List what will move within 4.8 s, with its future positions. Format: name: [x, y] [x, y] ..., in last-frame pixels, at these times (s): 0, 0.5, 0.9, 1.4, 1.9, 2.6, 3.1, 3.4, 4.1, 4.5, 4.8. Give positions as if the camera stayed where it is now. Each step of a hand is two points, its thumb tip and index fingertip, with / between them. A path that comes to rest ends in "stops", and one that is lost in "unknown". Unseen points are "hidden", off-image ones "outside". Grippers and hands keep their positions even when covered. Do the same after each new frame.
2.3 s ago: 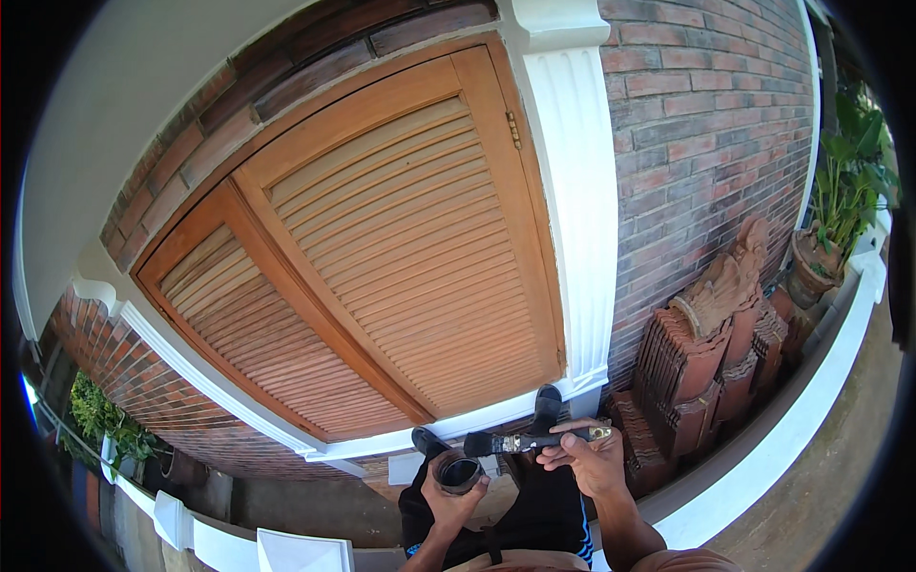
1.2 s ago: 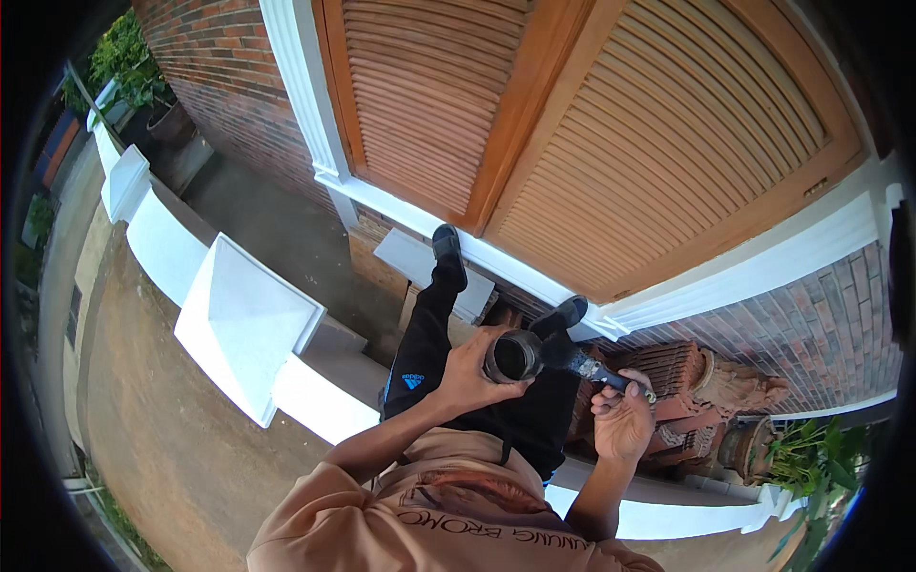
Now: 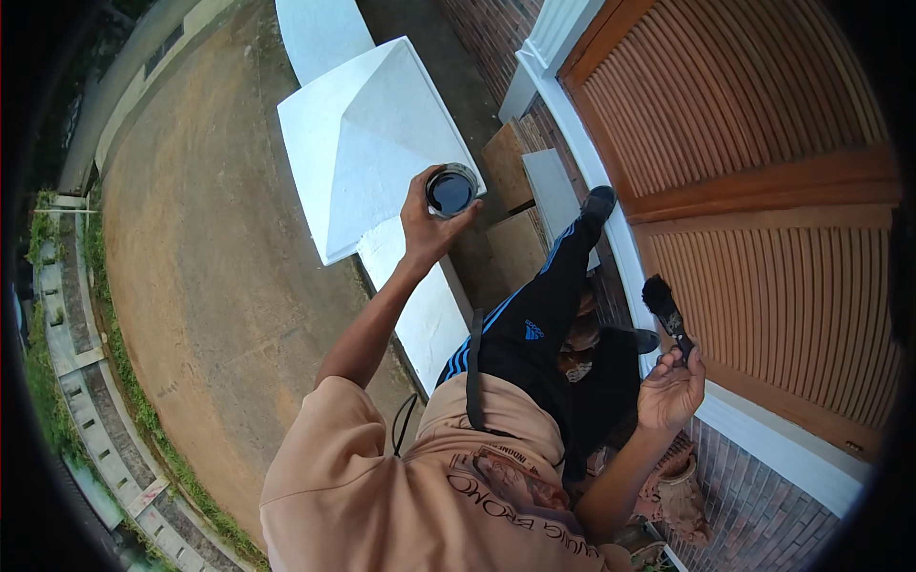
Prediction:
glass cup of dark varnish: [449, 192] [386, 217] [397, 241] stops
black paintbrush: [673, 322] [653, 314] [654, 331] [674, 342] [698, 362] [698, 429] [692, 453] [711, 432] [717, 400] [721, 384] [742, 273]
left hand: [478, 205]/[443, 168] [414, 224]/[378, 199] [422, 246]/[389, 223] [420, 247]/[386, 222] [407, 255]/[371, 217] [367, 279]/[353, 268] [382, 282]/[370, 288] [383, 288]/[372, 294] [369, 266]/[379, 274] [362, 261]/[372, 266] [347, 269]/[364, 279]
right hand: [697, 353]/[688, 334] [683, 344]/[672, 323] [683, 360]/[673, 343] [699, 377]/[692, 356] [714, 395]/[709, 377] [698, 463]/[701, 446] [687, 481]/[691, 468] [707, 458]/[708, 448] [720, 431]/[715, 423] [727, 415]/[723, 403] [756, 306]/[751, 289]

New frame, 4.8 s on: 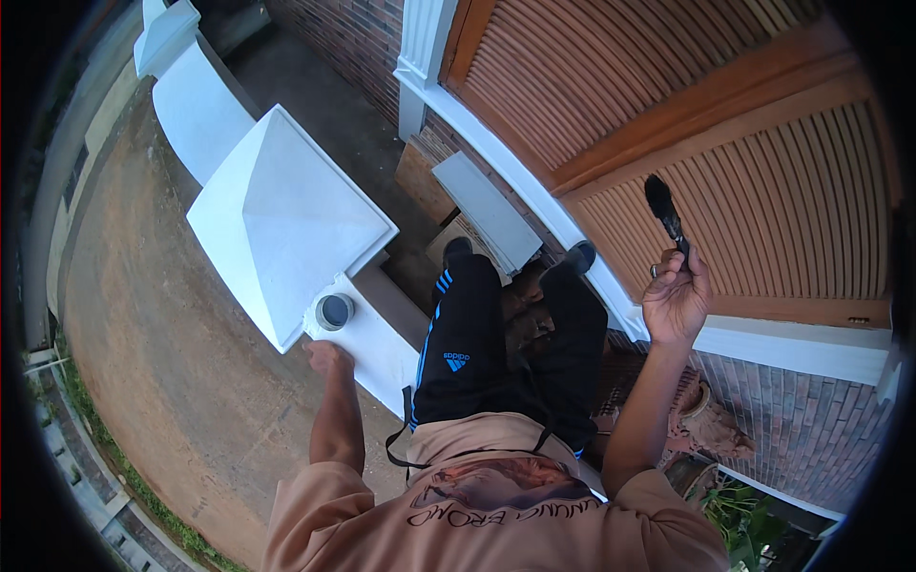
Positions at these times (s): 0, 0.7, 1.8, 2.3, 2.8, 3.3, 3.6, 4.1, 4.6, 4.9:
glass cup of dark varnish: [334, 312] [334, 312] [334, 312] [334, 312] [333, 308] [346, 286] [475, 237] [732, 197] [733, 147] [780, 96]
black paintbrush: [671, 223] [679, 204] [700, 423] [704, 389] [672, 338] [689, 325] [737, 342] [834, 259] [789, 158] [847, 116]
left hand: [305, 345]/[325, 348] [317, 334]/[321, 341] [294, 317]/[296, 322] [346, 335]/[301, 320] [357, 303]/[315, 291] [360, 278]/[343, 260] [478, 240]/[441, 197] [718, 220]/[711, 157] [730, 182]/[717, 115] [787, 137]/[768, 87]
right hand: [697, 249]/[686, 236] [708, 237]/[700, 225] [696, 454]/[699, 442] [700, 421]/[702, 409] [687, 372]/[683, 362] [701, 359]/[698, 346] [744, 370]/[741, 360] [850, 278]/[845, 264] [795, 152]/[788, 153] [865, 124]/[854, 118]

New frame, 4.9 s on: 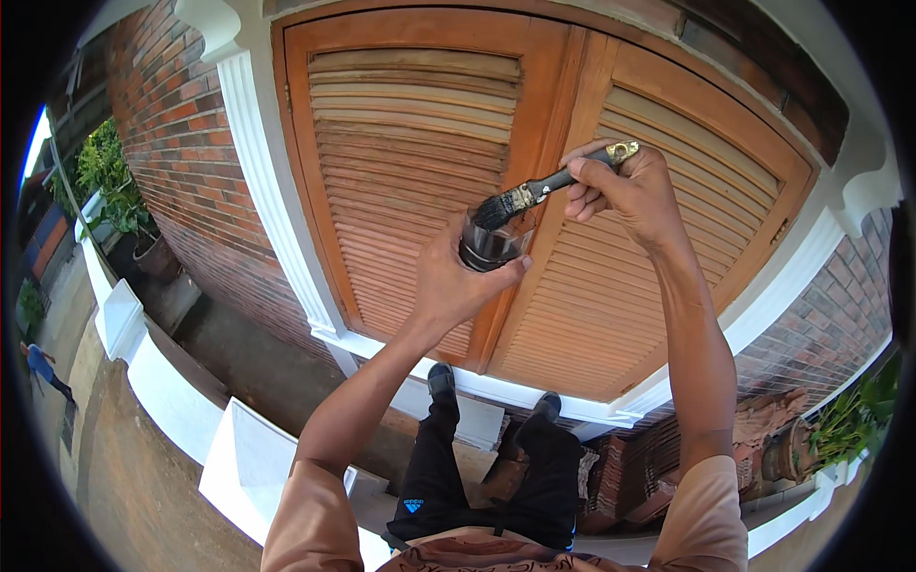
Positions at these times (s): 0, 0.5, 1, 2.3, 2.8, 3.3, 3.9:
glass cup of dark varnish: [492, 240] [550, 89] [519, 203] [584, 98] [566, 42] [569, 24] [574, 28]
black paintbrush: [551, 183] [634, 50] [587, 173] outside hidden hidden hidden
left hand: [522, 263]/[492, 232] [587, 106]/[560, 95] [549, 228]/[514, 197] [620, 110]/[582, 93] [599, 49]/[564, 46] [603, 34]/[571, 32] [612, 33]/[574, 34]
right hand: [571, 163]/[564, 168] [663, 49]/[648, 41] [642, 179]/[623, 171] outside outside outside outside

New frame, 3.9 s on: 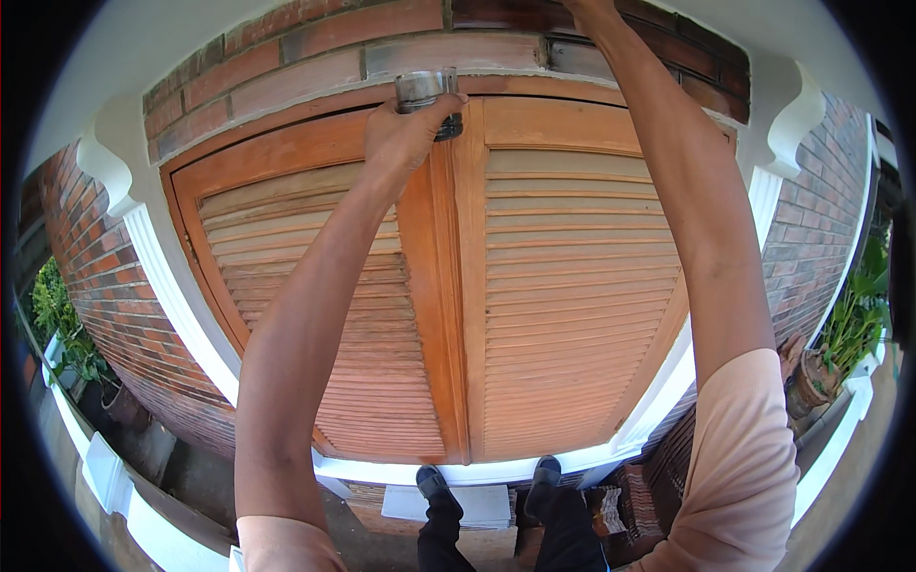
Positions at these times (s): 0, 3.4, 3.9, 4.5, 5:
glass cup of dark varnish: [429, 103] outside stops
black paintbrush: hidden outside outside outside [387, 565]
left hand: [464, 96]/[429, 111] outside outside outside outside
right hand: outside outside outside [412, 564]/[400, 567] [415, 553]/[404, 555]

